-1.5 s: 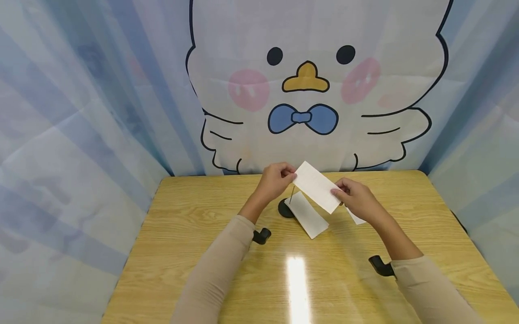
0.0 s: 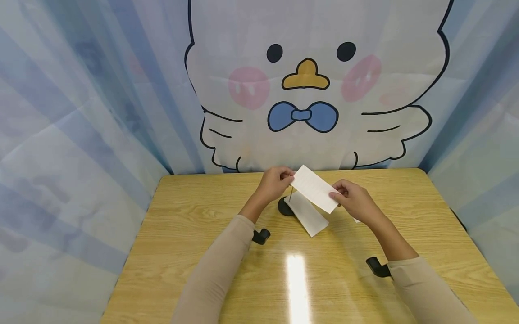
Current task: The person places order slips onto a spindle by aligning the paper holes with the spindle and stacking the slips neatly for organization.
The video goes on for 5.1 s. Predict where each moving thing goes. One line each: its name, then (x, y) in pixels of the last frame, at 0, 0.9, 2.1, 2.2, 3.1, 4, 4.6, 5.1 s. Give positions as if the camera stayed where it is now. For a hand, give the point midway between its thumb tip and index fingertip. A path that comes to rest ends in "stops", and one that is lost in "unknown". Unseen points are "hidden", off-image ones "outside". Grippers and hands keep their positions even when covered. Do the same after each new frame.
white paper order slip: (315, 189) (314, 191) (309, 207) (310, 208) (308, 215) stops
left hand: (296, 177) (296, 178) (295, 191) (295, 191) (294, 197) (290, 195) (289, 202) (289, 205)
right hand: (331, 192) (328, 198) (323, 214) (322, 215) (321, 222) (342, 209) (363, 202) (364, 209)

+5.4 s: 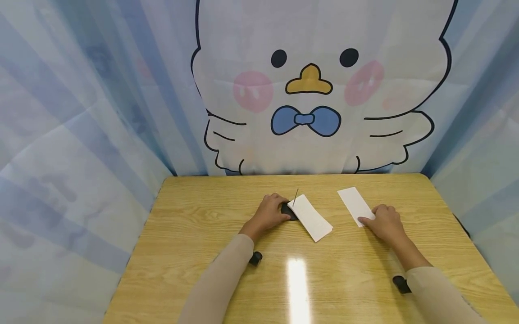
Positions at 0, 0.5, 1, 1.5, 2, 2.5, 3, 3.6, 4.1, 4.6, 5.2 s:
white paper order slip: (356, 206) (354, 205) (355, 205) (357, 203) (361, 198) (357, 191) (352, 182) (338, 176) (328, 179) (323, 183) (318, 191)
left hand: (291, 207) (291, 208) (291, 208) (292, 208) (291, 208) (290, 201) (288, 178) (300, 166) (306, 168) (302, 171) (298, 180)
right hand: (366, 215) (363, 218) (363, 213) (366, 207) (371, 201) (370, 196) (366, 186) (353, 180) (340, 181) (335, 189) (331, 196)

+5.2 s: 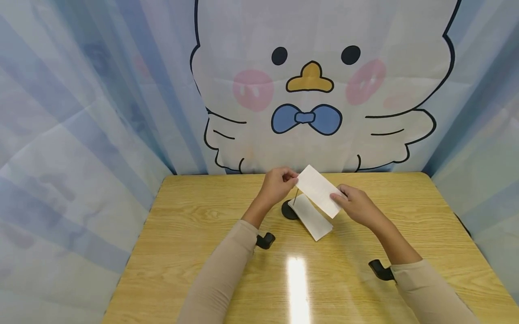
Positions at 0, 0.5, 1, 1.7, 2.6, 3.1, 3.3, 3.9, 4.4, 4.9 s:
white paper order slip: (319, 191) (320, 193) (320, 193) (318, 195) (318, 197) (315, 203) (315, 206) (314, 214) stops
left hand: (299, 179) (300, 182) (299, 182) (299, 183) (300, 182) (298, 189) (297, 191) (298, 199) stops
right hand: (332, 196) (333, 198) (332, 198) (330, 202) (328, 204) (329, 209) (329, 212) (326, 217) (326, 220) (328, 221)

